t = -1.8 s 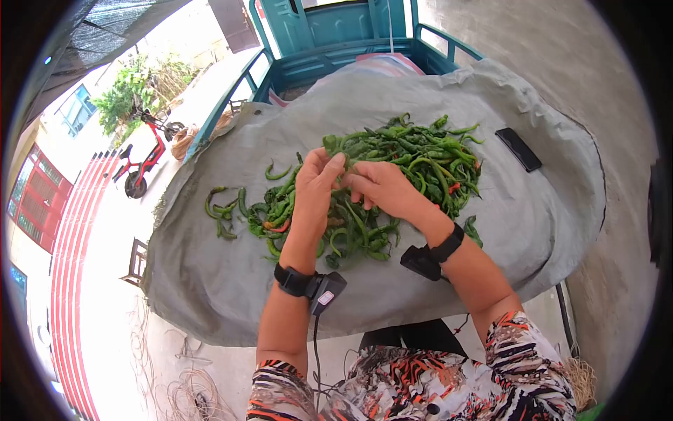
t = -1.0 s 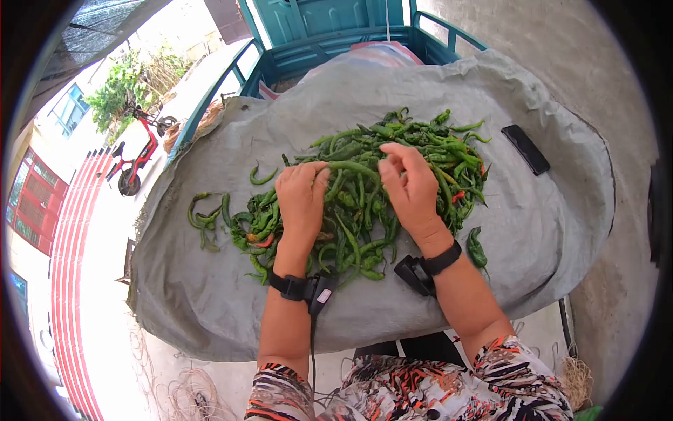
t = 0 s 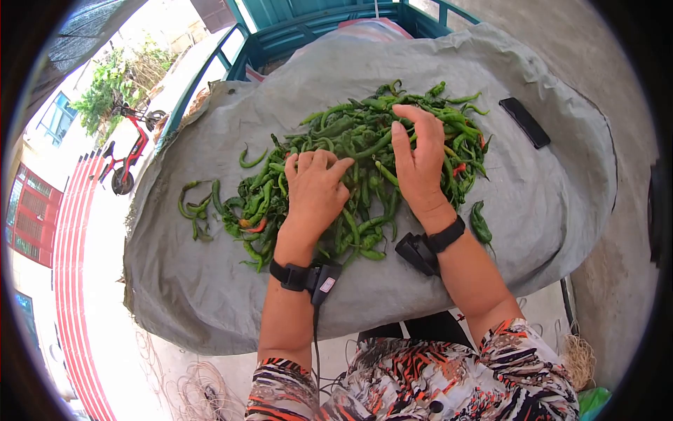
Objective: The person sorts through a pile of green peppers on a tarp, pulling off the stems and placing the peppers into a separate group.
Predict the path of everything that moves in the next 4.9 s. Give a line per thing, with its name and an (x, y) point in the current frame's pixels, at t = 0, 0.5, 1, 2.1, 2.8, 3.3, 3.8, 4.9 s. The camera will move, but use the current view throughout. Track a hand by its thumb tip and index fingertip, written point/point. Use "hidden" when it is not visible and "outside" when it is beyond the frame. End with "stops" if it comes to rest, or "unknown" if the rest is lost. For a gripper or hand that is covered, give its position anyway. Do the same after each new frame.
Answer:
long straight green pepper: hidden hidden hidden hidden hidden (352, 152) (353, 131) hidden
left hand: (336, 185)/(347, 164) (344, 181)/(346, 162) (323, 150)/(319, 138) (320, 150)/(318, 142) (328, 171)/(320, 156) (327, 164)/(325, 150) (328, 155)/(322, 155) (335, 181)/(333, 174)
right hand: (397, 126)/(397, 110) (393, 130)/(387, 119) (362, 153)/(362, 131) (364, 150)/(366, 124) (386, 126)/(394, 107) (376, 134)/(372, 129) (375, 143)/(376, 116) (375, 140)/(378, 118)

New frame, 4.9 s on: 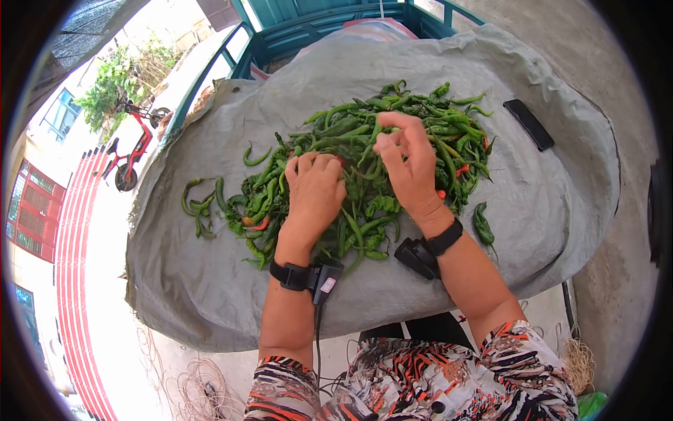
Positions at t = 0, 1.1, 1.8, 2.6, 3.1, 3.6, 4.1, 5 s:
curled light green pepper: hidden hidden hidden (350, 131) (379, 135) (381, 127) hidden hidden
thick green pepper: hidden hidden hidden hidden hidden (337, 164) (335, 138) hidden
left hand: (339, 180)/(336, 174) (343, 164)/(341, 160) (294, 146)/(302, 143) (345, 158)/(331, 153) (361, 185)/(349, 182) (320, 156)/(317, 147) (302, 147)/(288, 134) (283, 153)/(290, 158)
right hand: (379, 139)/(382, 118) (400, 125)/(391, 120) (366, 154)/(366, 129) (374, 142)/(380, 143) (396, 126)/(401, 113) (344, 182)/(342, 155) (359, 151)/(363, 138) (365, 152)/(371, 118)

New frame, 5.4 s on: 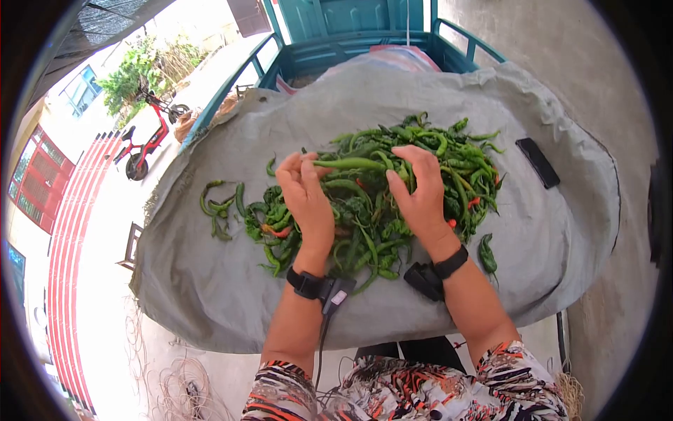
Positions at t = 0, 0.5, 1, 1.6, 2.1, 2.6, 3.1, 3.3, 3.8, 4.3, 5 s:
thick dark green pepper: hidden hidden hidden hidden hidden hidden hidden hidden (368, 197) (383, 167) hidden
left hand: (306, 163)/(306, 157) (307, 173)/(309, 157) (348, 169)/(348, 170) (323, 161)/(317, 151) (330, 167)/(334, 159) (318, 165)/(322, 155) (343, 212)/(348, 196) (352, 227)/(356, 207) (371, 204)/(364, 188) (372, 220)/(364, 208) (359, 202)/(350, 187)
right hand: (392, 174)/(398, 152) (366, 218)/(358, 198) (375, 198)/(369, 165) (374, 202)/(361, 191) (368, 204)/(362, 202) (370, 211)/(367, 209) (412, 164)/(410, 161) (404, 168)/(406, 161) (385, 184)/(385, 177) (397, 172)/(398, 150) (380, 188)/(381, 179)

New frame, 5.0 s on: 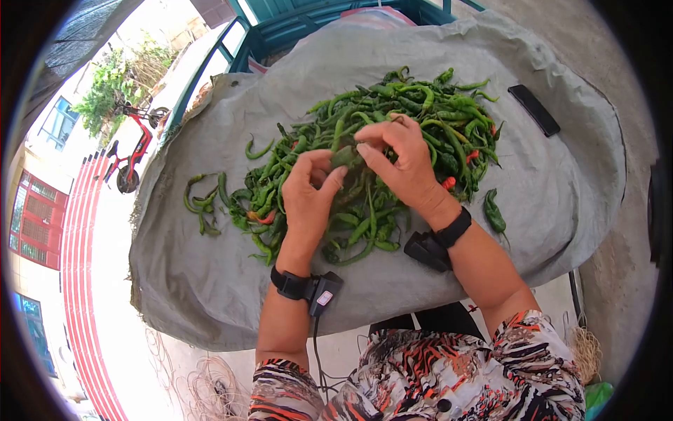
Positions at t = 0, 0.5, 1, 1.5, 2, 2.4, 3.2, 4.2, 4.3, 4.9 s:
yellowish green pepper: hidden hidden (354, 162) (312, 158) (335, 128) (337, 138) hidden hidden hidden hidden
left hand: (343, 171)/(330, 157) (350, 194)/(345, 188) (349, 187)/(341, 186) (297, 160)/(306, 161) (370, 211)/(358, 175) (360, 194)/(351, 164) (294, 160)/(272, 147) (326, 180)/(318, 156) (327, 178)/(317, 154) (339, 177)/(330, 167)
right hand: (363, 152)/(362, 142) (378, 135)/(377, 115) (377, 135)/(373, 121) (349, 181)/(354, 168) (368, 141)/(370, 136) (367, 147)/(369, 142) (367, 139)/(371, 133) (356, 168)/(355, 151) (355, 176)/(355, 161) (361, 155)/(359, 156)

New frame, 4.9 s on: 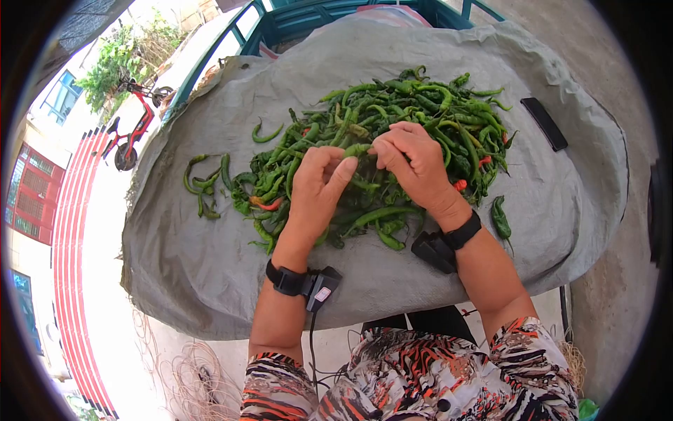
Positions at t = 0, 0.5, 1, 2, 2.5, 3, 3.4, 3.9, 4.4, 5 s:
long arched green pepper: (381, 213) (381, 213) (381, 213) (381, 213) (381, 213) (357, 225) (329, 157) hidden hidden hidden
left hand: (352, 168)/(344, 157) (319, 156)/(308, 154) (316, 154)/(303, 154) (358, 186)/(349, 160) (352, 174)/(339, 152) (315, 150)/(308, 139) (340, 164)/(333, 150) (324, 158)/(307, 142) (338, 164)/(334, 152) (326, 159)/(321, 153)
right hand: (380, 147)/(377, 148) (382, 143)/(387, 134) (366, 161)/(377, 159) (371, 161)/(372, 144) (375, 150)/(376, 143) (366, 228)/(359, 218) (354, 155)/(345, 143) (362, 185)/(361, 169) (375, 165)/(375, 152) (371, 195)/(374, 171)

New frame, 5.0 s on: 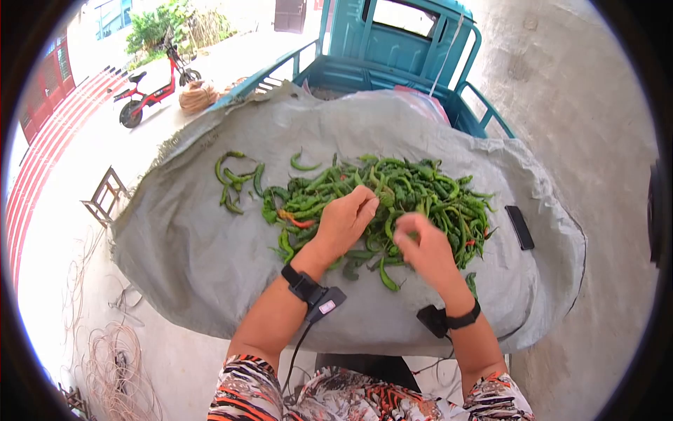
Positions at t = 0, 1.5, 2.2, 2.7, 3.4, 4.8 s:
slim dark green pepper: hidden (360, 254) (358, 254) (386, 264) (383, 258) (473, 273)
left hand: (375, 203)/(371, 198) (381, 208)/(378, 199) (370, 193)/(362, 183) (387, 217)/(384, 208) (376, 199)/(369, 194) (410, 230)/(419, 210)
right hand: (398, 240)/(402, 225) (377, 252)/(368, 235) (372, 261)/(364, 248) (393, 231)/(389, 217) (390, 261)/(388, 253) (470, 280)/(468, 269)

